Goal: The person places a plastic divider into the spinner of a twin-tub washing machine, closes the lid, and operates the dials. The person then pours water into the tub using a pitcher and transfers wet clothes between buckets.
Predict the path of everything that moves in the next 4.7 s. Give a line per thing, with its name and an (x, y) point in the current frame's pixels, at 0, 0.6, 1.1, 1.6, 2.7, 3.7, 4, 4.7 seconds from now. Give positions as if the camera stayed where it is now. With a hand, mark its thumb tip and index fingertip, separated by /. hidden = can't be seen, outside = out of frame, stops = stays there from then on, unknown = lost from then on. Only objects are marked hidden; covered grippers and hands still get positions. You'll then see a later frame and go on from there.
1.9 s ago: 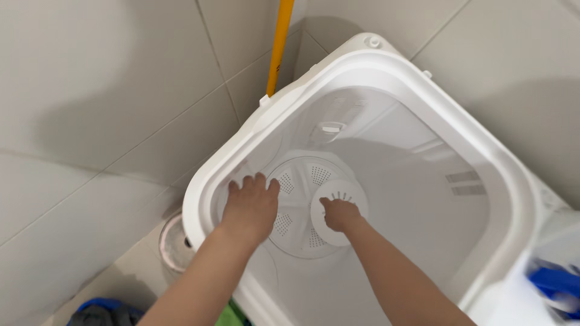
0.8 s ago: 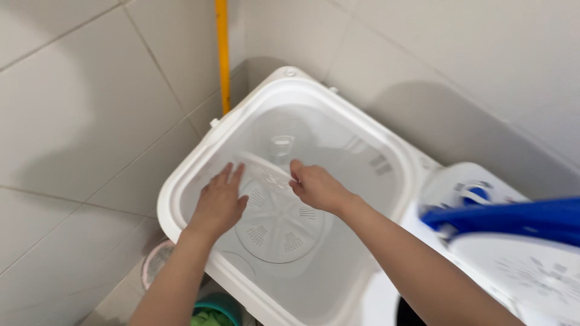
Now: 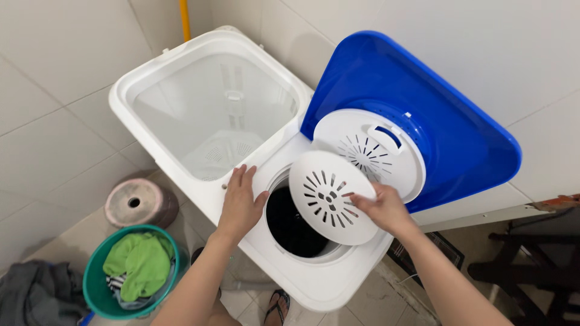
white slotted plastic disc: (332, 197) (293, 201) (299, 210) (290, 219) hidden hidden hidden hidden
white hinged inner spinner lid: (372, 154) (372, 154) (372, 154) (372, 154) (314, 196) hidden hidden hidden
blue spinner lid with white ring: (412, 118) (412, 118) (412, 118) (412, 118) (412, 118) (331, 224) (294, 242) (294, 242)
blue and white timer dial: hidden hidden hidden hidden hidden (434, 216) (434, 216) (403, 196)
left hand: (266, 194)/(253, 167) (258, 211)/(248, 183) (250, 212)/(239, 187) (255, 210)/(247, 186) (295, 239)/(277, 194) (264, 205)/(272, 203) (234, 232)/(224, 229) (227, 185)/(209, 163)
right hand: (353, 198)/(351, 194) (315, 217)/(304, 205) (287, 243)/(268, 227) (334, 181)/(329, 167) (384, 179)/(387, 164) (372, 242)/(374, 233) (406, 189)/(408, 180) (391, 190)/(395, 173)

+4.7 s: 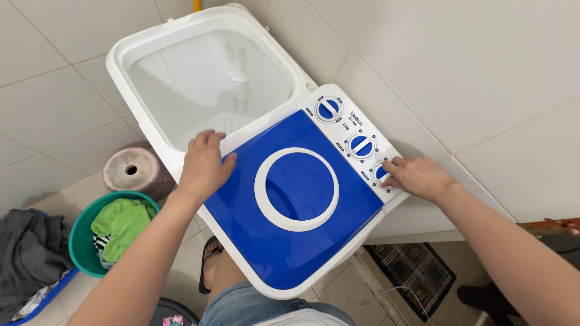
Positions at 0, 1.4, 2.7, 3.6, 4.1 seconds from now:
blue and white timer dial: (385, 174) (356, 189) stops
left hand: (234, 156)/(221, 134) (181, 157)/(164, 142) (159, 184)/(143, 172) (162, 197)/(138, 181) (218, 217)/(191, 188)
right hand: (383, 185)/(390, 170) (273, 179)/(281, 176) (219, 201)/(216, 189) (239, 198)/(238, 187) (287, 200)/(292, 171)

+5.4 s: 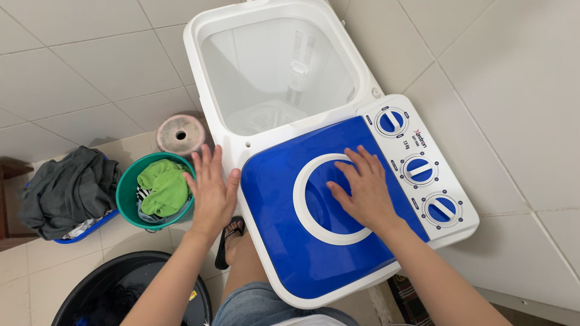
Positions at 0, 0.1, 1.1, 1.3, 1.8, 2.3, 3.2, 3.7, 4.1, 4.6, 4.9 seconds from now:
left hand: (237, 171)/(216, 148) (230, 171)/(209, 149) (261, 140)/(247, 136) (261, 138)/(246, 136) (261, 139)/(245, 139) (260, 138)/(244, 139) (270, 146)/(251, 128) (310, 144)/(295, 126) (320, 142)/(307, 126) (311, 140)/(299, 124) (273, 156)/(262, 139)
right hand: (331, 186)/(339, 164) (325, 186)/(332, 165) (304, 161)/(311, 140) (304, 160)/(311, 140) (306, 160)/(313, 141) (306, 160)/(312, 141) (384, 177)/(395, 158) (430, 194)/(442, 182) (417, 198)/(429, 186) (403, 198)/(415, 184) (389, 202)/(399, 186)

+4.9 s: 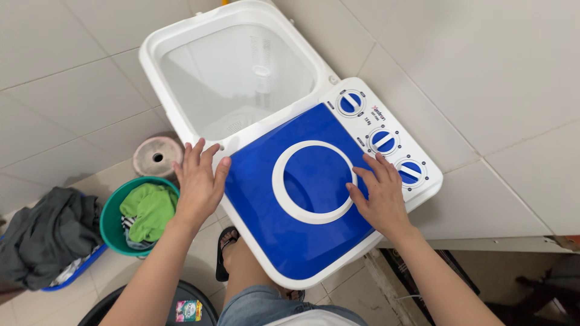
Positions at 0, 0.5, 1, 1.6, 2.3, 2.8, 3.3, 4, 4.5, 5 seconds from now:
teal and pink Downy sachet: (188, 311) (188, 311) (188, 311) (188, 311) (188, 311) (188, 311) (188, 311) (188, 311) (149, 314) outside
left hand: (228, 161)/(217, 147) (214, 227)/(209, 215) (207, 230)/(223, 224) (28, 320)/(45, 306) outside outside outside outside outside outside
right hand: (349, 187)/(356, 170) (324, 216)/(326, 193) (283, 229)/(285, 205) (185, 255)/(186, 233) (124, 253)/(126, 238) (53, 325)/(50, 313) outside (154, 309)/(152, 301) (150, 308)/(150, 302) outside

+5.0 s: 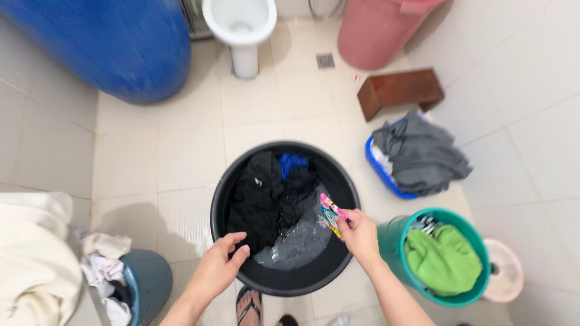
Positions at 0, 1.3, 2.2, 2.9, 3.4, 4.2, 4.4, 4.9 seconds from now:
teal and pink Downy sachet: (332, 215) outside outside hidden hidden hidden hidden hidden
left hand: (246, 248)/(242, 234) (72, 72)/(85, 67) outside outside outside outside outside outside
right hand: (338, 219)/(339, 213) (273, 40)/(266, 37) outside outside (298, 14)/(306, 24) (528, 23)/(519, 35) outside (573, 5)/(562, 21)

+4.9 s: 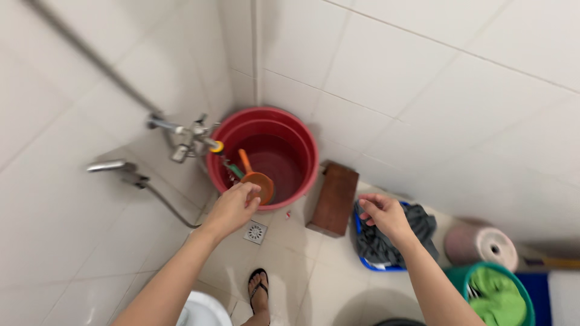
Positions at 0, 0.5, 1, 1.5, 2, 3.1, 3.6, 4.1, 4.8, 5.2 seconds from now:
brown wooden stool: (334, 198) (334, 198) (334, 198) (334, 198) (322, 165) (338, 182) (338, 182) (338, 182) (338, 182) hidden
small red wrapper scrap: (288, 215) (288, 215) (288, 215) (288, 215) (288, 215) hidden (282, 177) (282, 177) (175, 258) outside
left hand: (257, 200)/(256, 190) (270, 220)/(270, 213) (280, 217)/(279, 209) (293, 196)/(289, 187) (301, 185)/(298, 177) (280, 182)/(285, 176) (276, 182)/(279, 182) (283, 189)/(280, 185) (197, 241)/(186, 246) outside
right hand: (363, 202)/(360, 200) (359, 229)/(356, 228) (334, 221)/(335, 219) (322, 201)/(331, 195) (316, 192)/(338, 184) (315, 201)/(324, 179) (312, 202)/(320, 180) (319, 199)/(324, 191) (239, 217)/(236, 206) (154, 314)/(145, 303)

